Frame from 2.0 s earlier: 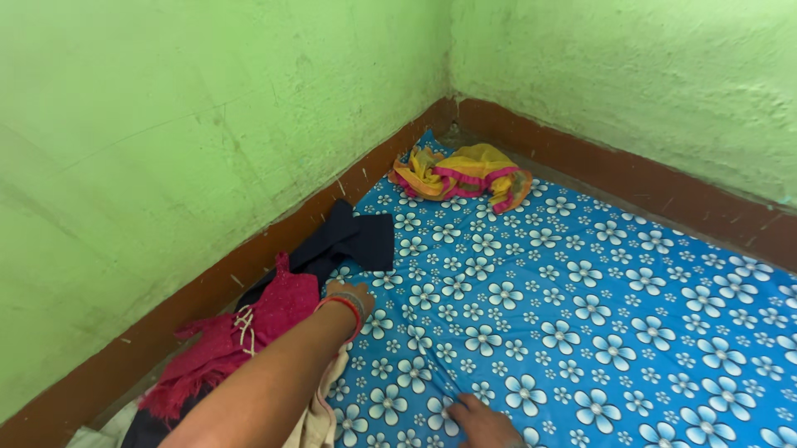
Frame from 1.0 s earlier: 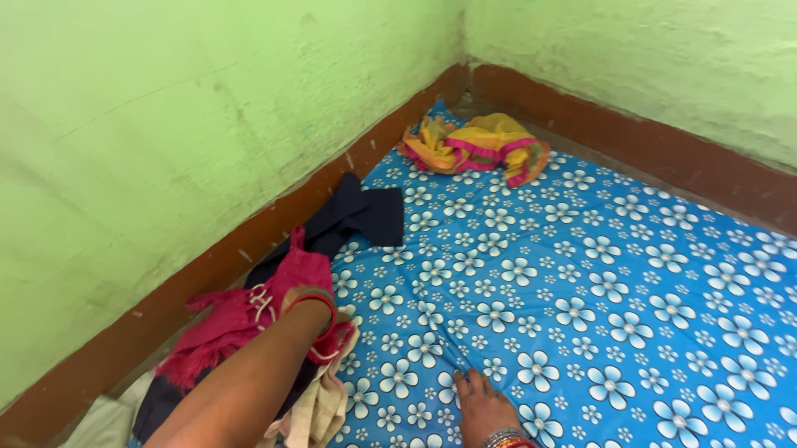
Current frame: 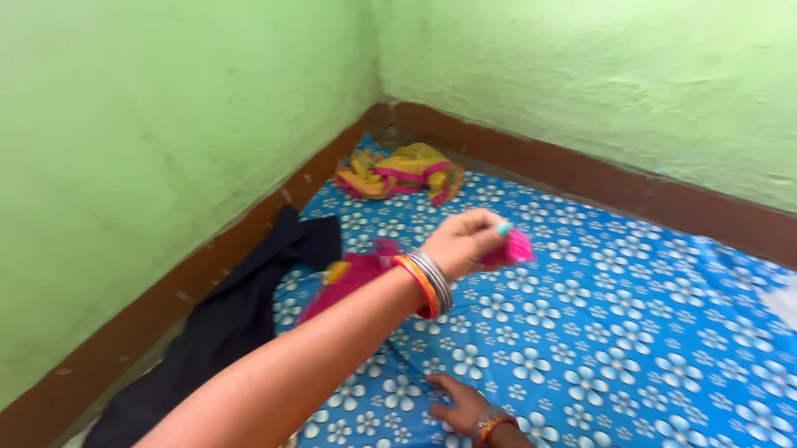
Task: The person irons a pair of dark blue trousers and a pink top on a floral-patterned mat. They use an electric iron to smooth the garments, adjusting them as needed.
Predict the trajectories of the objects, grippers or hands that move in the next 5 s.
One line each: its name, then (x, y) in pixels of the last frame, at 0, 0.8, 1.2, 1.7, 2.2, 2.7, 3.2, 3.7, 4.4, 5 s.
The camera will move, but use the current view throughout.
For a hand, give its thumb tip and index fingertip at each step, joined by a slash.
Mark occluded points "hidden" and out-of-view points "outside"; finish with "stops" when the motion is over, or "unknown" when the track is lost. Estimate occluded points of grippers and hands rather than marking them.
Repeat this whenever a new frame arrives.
pink fringed top: (367, 276) (511, 318) (503, 320) (609, 368) (713, 329) (585, 314) (599, 317) (633, 313) (667, 283) (586, 380)
left hand: (505, 229)/(510, 232) (473, 386)/(473, 359) (482, 339)/(477, 283) (614, 259)/(642, 221) (556, 316)/(543, 300) (525, 239)/(533, 232) (526, 253)/(533, 241) (533, 243)/(551, 238) (545, 265)/(550, 262) (532, 382)/(511, 363)
right hand: (435, 414)/(429, 382) (486, 391)/(478, 371) (495, 330)/(494, 306) (635, 260)/(655, 237) outside (671, 327)/(662, 319) (665, 334)/(666, 321) (779, 322)/(759, 311) outside/(792, 356) outside/(675, 446)

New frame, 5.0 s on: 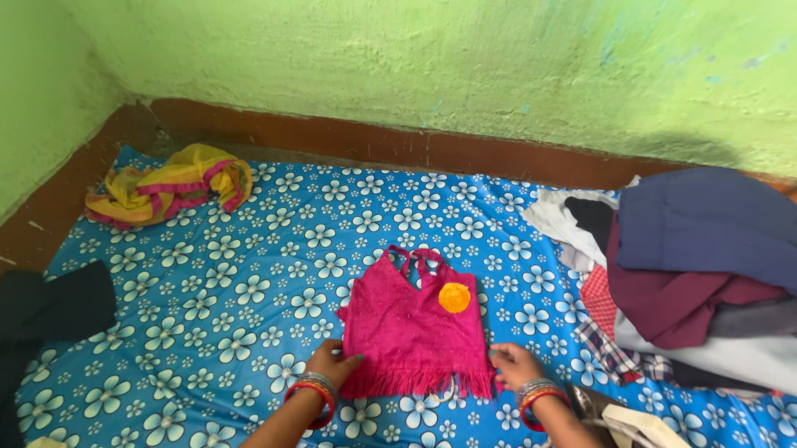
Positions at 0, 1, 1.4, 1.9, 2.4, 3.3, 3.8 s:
pink fringed top: (413, 330) (385, 364) (384, 365) (398, 369) (402, 367) (423, 333) (456, 258)
left hand: (360, 358)/(342, 348) (317, 345)/(306, 333) (323, 365)/(306, 328) (417, 311)/(423, 290) (393, 277)/(395, 257) (347, 289)/(353, 296) (373, 273)/(360, 234)
right hand: (492, 357)/(491, 350) (465, 313)/(468, 300) (404, 293)/(407, 283) (435, 304)/(426, 300) (463, 295)/(469, 276) (501, 315)/(500, 310) (553, 265)/(546, 246)

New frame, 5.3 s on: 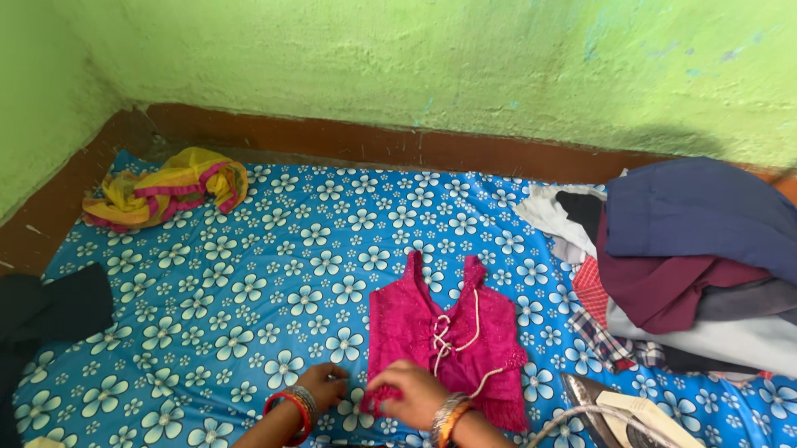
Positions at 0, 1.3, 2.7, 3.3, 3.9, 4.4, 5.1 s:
pink fringed top: (446, 346) (412, 335) (411, 335) (414, 342) (417, 324) (410, 330) (408, 325)
left hand: (347, 382)/(347, 379) (368, 398)/(378, 370) (356, 410)/(376, 369) outside/(295, 411) (411, 349)/(412, 325) (395, 366)/(403, 332) (398, 369)/(410, 333)
right hand: (384, 408)/(370, 389) (467, 349)/(457, 335) (422, 375)/(420, 355) (430, 403)/(416, 376) (437, 412)/(416, 373) (431, 414)/(412, 373) (423, 357)/(424, 350)

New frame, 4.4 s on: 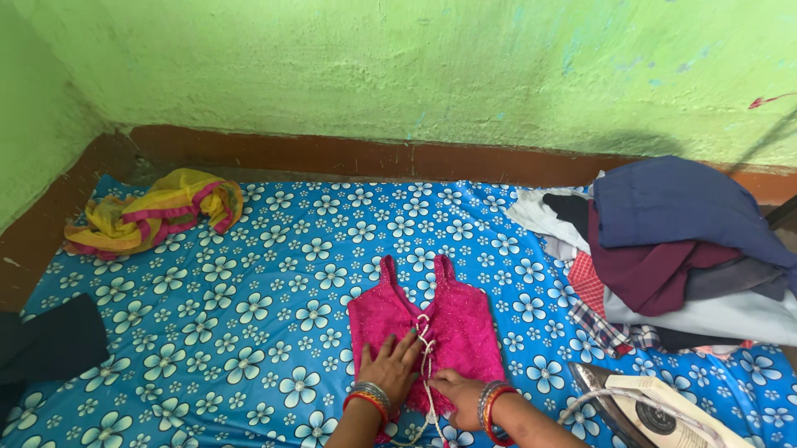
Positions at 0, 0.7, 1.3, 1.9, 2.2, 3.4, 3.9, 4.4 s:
pink fringed top: (426, 336) (424, 333) (431, 337) (432, 335) (427, 339) (429, 353) (433, 351) (435, 349)
left hand: (415, 373)/(419, 339) (419, 376)/(426, 339) (432, 333)/(426, 318) (428, 316)/(424, 314) (412, 333)/(401, 308) (341, 313)/(344, 312) (364, 310)/(365, 313) (379, 311)/(376, 296)
right hand: (451, 419)/(428, 380) (439, 362)/(439, 356) (444, 373)/(440, 365) (452, 377)/(444, 376) (454, 375)/(443, 377) (489, 305)/(490, 304) stops

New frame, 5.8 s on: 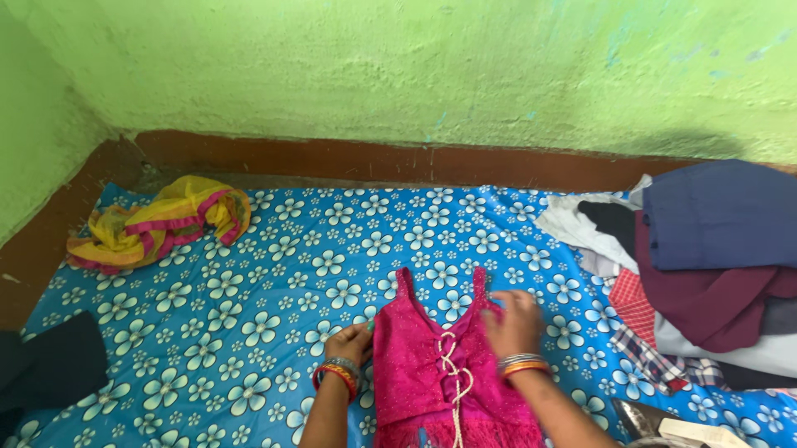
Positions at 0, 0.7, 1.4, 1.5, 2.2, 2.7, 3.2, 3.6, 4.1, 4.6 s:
left hand: (371, 325)/(374, 325) (401, 335)/(389, 306) (377, 330)/(370, 327) (376, 329)/(371, 325) (395, 343)/(401, 326) (436, 366)/(421, 330) (445, 377)/(442, 337) stops
right hand: (489, 315)/(495, 300) (429, 338)/(438, 335) (428, 334)/(438, 335) (427, 332)/(438, 334) (430, 335)/(440, 334) (445, 324)/(447, 318) (475, 367)/(477, 328) (469, 357)/(474, 321) (470, 354)/(476, 315) (485, 415)/(487, 364)

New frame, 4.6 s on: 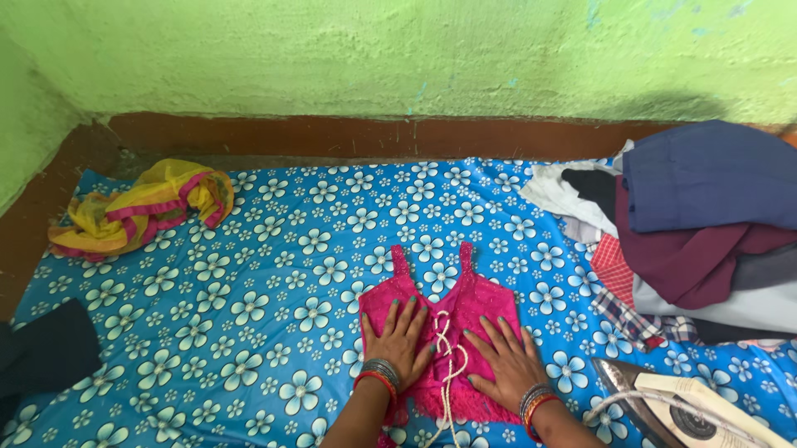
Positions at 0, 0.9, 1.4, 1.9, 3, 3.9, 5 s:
white electric iron: (685, 411) (685, 411) (691, 428) (728, 434) (728, 434) (728, 434) (591, 372)
left hand: (431, 346)/(422, 307) (432, 379)/(418, 341) (475, 370)/(463, 340) (454, 353)/(450, 335) (443, 340)/(456, 325) (441, 328)/(453, 321) (457, 375)/(455, 324)
right hand: (467, 378)/(468, 331) (490, 409)/(477, 360) (685, 420)/(674, 378) (546, 356)/(533, 330) (474, 345)/(467, 349) (517, 334)/(516, 333) (565, 298)/(568, 323)

